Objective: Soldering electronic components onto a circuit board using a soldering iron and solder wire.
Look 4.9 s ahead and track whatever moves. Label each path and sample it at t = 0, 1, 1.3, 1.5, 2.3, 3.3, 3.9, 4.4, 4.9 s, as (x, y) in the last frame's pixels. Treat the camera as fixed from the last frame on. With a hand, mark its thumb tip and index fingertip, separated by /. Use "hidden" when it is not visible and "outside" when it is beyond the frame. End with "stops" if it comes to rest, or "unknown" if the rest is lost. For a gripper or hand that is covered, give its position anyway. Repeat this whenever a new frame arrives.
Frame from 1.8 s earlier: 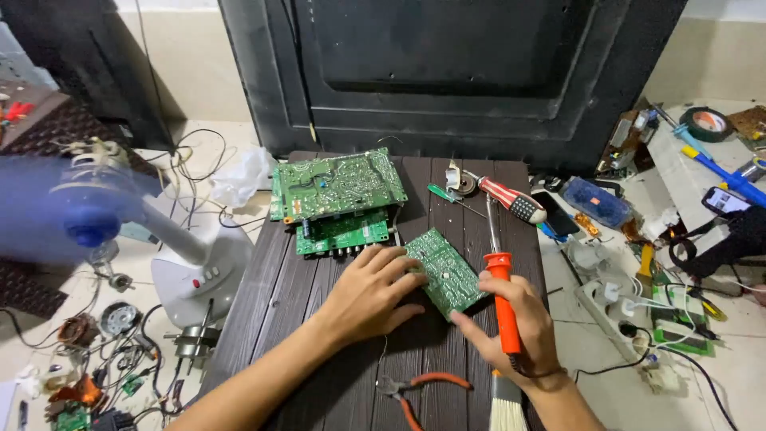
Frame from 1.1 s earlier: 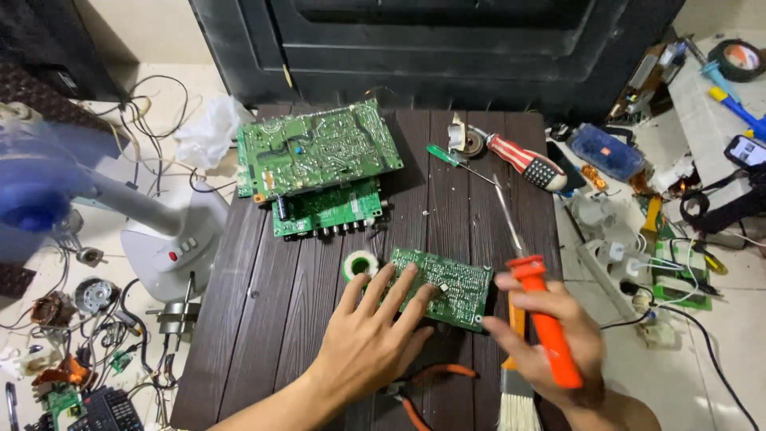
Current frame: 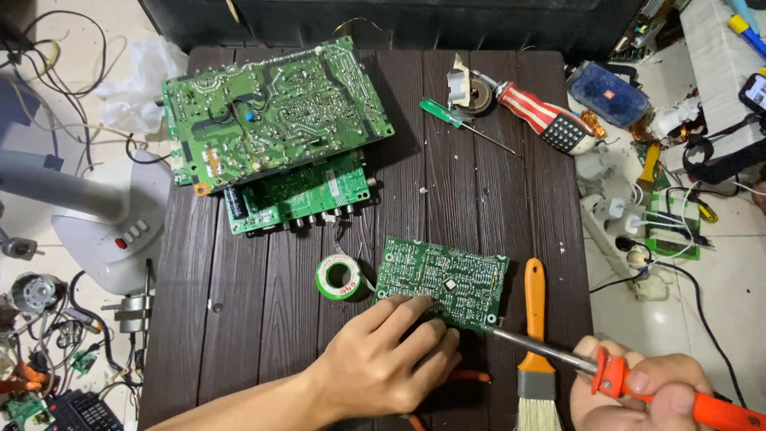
small green circuit board: (442, 284) (441, 285) (443, 287) (445, 286) (448, 289) (449, 298) (453, 297) stops
orange-handled soldering iron: (616, 377) (614, 381) (612, 381) (610, 381) (615, 386) (526, 309) stops
left hand: (454, 348)/(450, 331) (445, 336)/(442, 331) (438, 332)/(440, 321) (435, 328)/(437, 320) (436, 331)/(425, 321) (448, 332)/(444, 316) (434, 338)/(438, 314) (444, 332)/(452, 317) (437, 334)/(447, 316)
right hand: (685, 397)/(641, 391) (683, 408)/(642, 397) (680, 422)/(639, 395) (677, 421)/(636, 399) (683, 422)/(648, 399) (479, 352)/(509, 329) (482, 347)/(512, 329) (486, 345)/(515, 325) (485, 342)/(519, 323)

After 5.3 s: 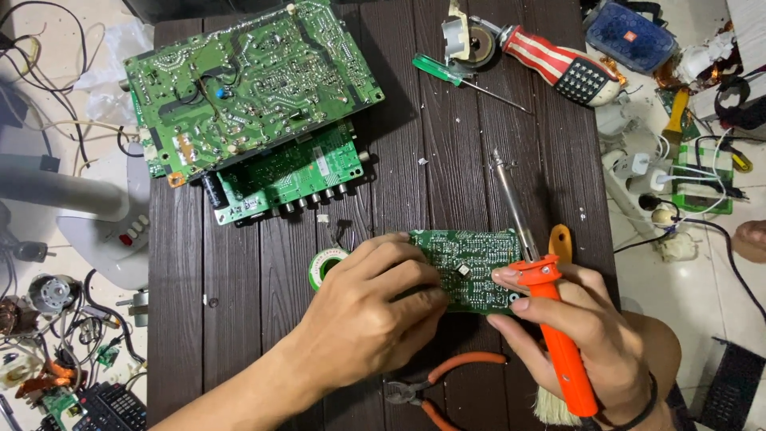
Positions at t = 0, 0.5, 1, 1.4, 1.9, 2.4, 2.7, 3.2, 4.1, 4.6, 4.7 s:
orange-handled soldering iron: (540, 278) (542, 282) (504, 297) (502, 292) (504, 289) (503, 285) (506, 282) (506, 282) (503, 286) stops
left hand: (441, 311)/(442, 293) (437, 311)/(442, 296) (433, 319)/(438, 299) (433, 319)/(433, 305) (417, 320)/(432, 297) (423, 322)/(434, 302) (423, 320)/(432, 300) (426, 318)/(433, 301) (430, 320)/(439, 296) (435, 323)/(436, 303) (434, 325)/(436, 307)
right hand: (493, 320)/(528, 298) (494, 324)/(530, 308) (477, 332)/(494, 327) (477, 328)/(491, 322) (483, 324)/(490, 317) (483, 320)/(494, 314) (480, 315)/(495, 307) (481, 317)/(495, 307) (486, 321)/(490, 314) stops

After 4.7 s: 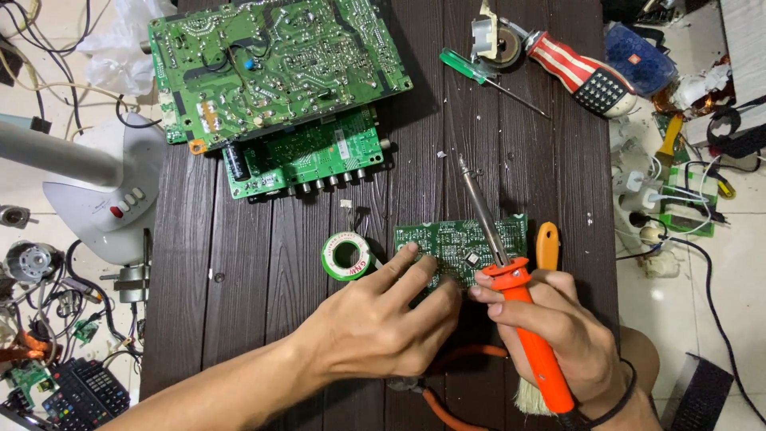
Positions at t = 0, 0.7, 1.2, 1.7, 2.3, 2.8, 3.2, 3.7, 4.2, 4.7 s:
orange-handled soldering iron: (511, 280) (520, 277) (536, 272) (514, 270) (529, 277) (550, 285) (561, 286) (645, 334) (616, 360) (608, 357)
left hand: (446, 313)/(448, 296) (443, 309)/(451, 293) (446, 309)/(456, 293) (443, 311)/(456, 293) (445, 313)/(456, 290) (446, 308)/(457, 287) (458, 320)/(464, 290) (451, 312)/(466, 282) (440, 305)/(464, 277) (442, 305)/(461, 276)
right hand: (488, 317)/(501, 308) (490, 311)/(512, 302) (492, 308)/(528, 297) (492, 305)/(508, 293) (489, 313)/(524, 304) (505, 316)/(544, 313) (519, 315)/(561, 313) (707, 405)/(680, 345) (681, 391)/(636, 380) (669, 388)/(629, 377)

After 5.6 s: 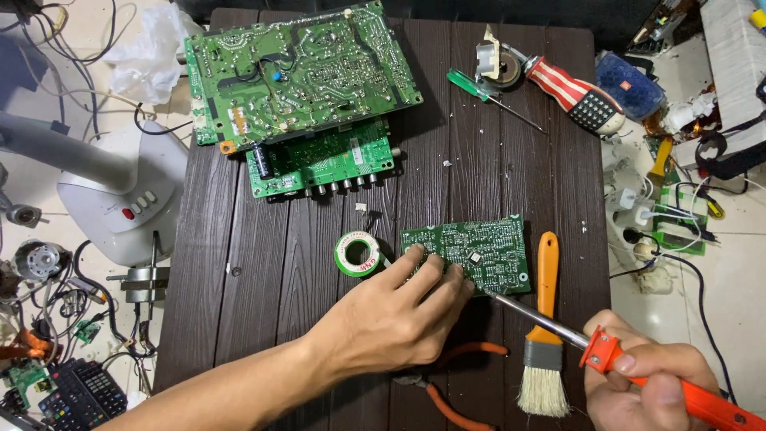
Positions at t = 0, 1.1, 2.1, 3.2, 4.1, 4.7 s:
small green circuit board: (466, 256) (465, 256) (465, 257) (499, 281) (495, 277) (498, 269)
orange-handled soldering iron: (608, 354) (605, 350) (656, 357) (637, 345) (569, 344) (596, 322)
left hand: (446, 304)/(464, 276) (446, 303)/(461, 276) (444, 307)/(465, 277) (474, 346)/(488, 260) (489, 348)/(474, 284) (501, 338)/(490, 274)
right hand: (674, 383)/(632, 374) (674, 382)/(630, 367) (681, 356)/(662, 392) (598, 367)/(628, 358) (546, 351)/(548, 337) (562, 349)/(587, 335)

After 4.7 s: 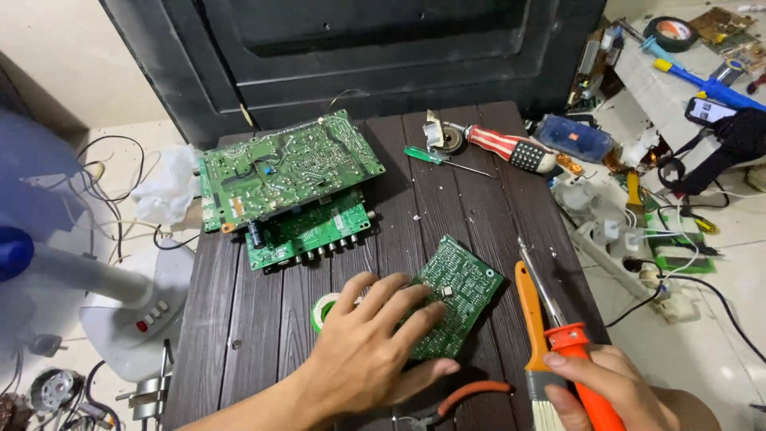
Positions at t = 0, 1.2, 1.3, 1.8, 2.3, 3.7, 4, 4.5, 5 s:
small green circuit board: (443, 299) (419, 243) (423, 243) (422, 245) stops
orange-handled soldering iron: (571, 345) (564, 177) (543, 189) stops
green solder wire spool: (326, 314) (326, 314) (326, 314) (326, 314) (326, 314) (326, 314) (311, 340) (404, 211) (414, 213)
left hand: (459, 363)/(439, 306) (428, 251)/(423, 245) (430, 252)/(426, 248) (429, 256)/(427, 251) (431, 255)/(426, 248) (314, 366)/(323, 286) (294, 377)/(321, 328) (404, 237)/(409, 195) (397, 232)/(419, 185)
right hand: (551, 382)/(563, 358) (626, 147)/(595, 157) (590, 153)/(560, 175) (581, 155)/(561, 179) (586, 154)/(561, 176) (592, 163)/(576, 180) (591, 162)/(577, 175) (589, 160)/(574, 183) (583, 158)/(569, 182)

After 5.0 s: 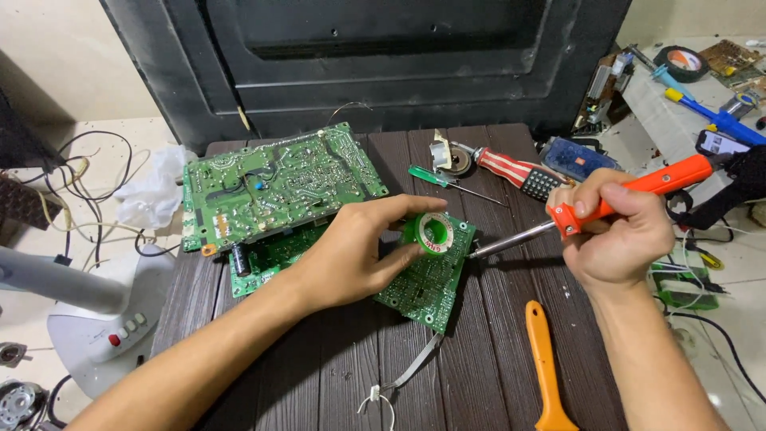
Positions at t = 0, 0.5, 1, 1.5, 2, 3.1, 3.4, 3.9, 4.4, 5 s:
green solder wire spool: (430, 233) (437, 235) (437, 236) (440, 238) (441, 239) (395, 330) (391, 344) stops
left hand: (411, 254)/(439, 205) (418, 259)/(447, 204) (421, 261)/(448, 205) (418, 260)/(449, 207) (423, 260)/(452, 208) (434, 382)/(419, 334) (439, 283)/(449, 265) (443, 276)/(453, 264) stops

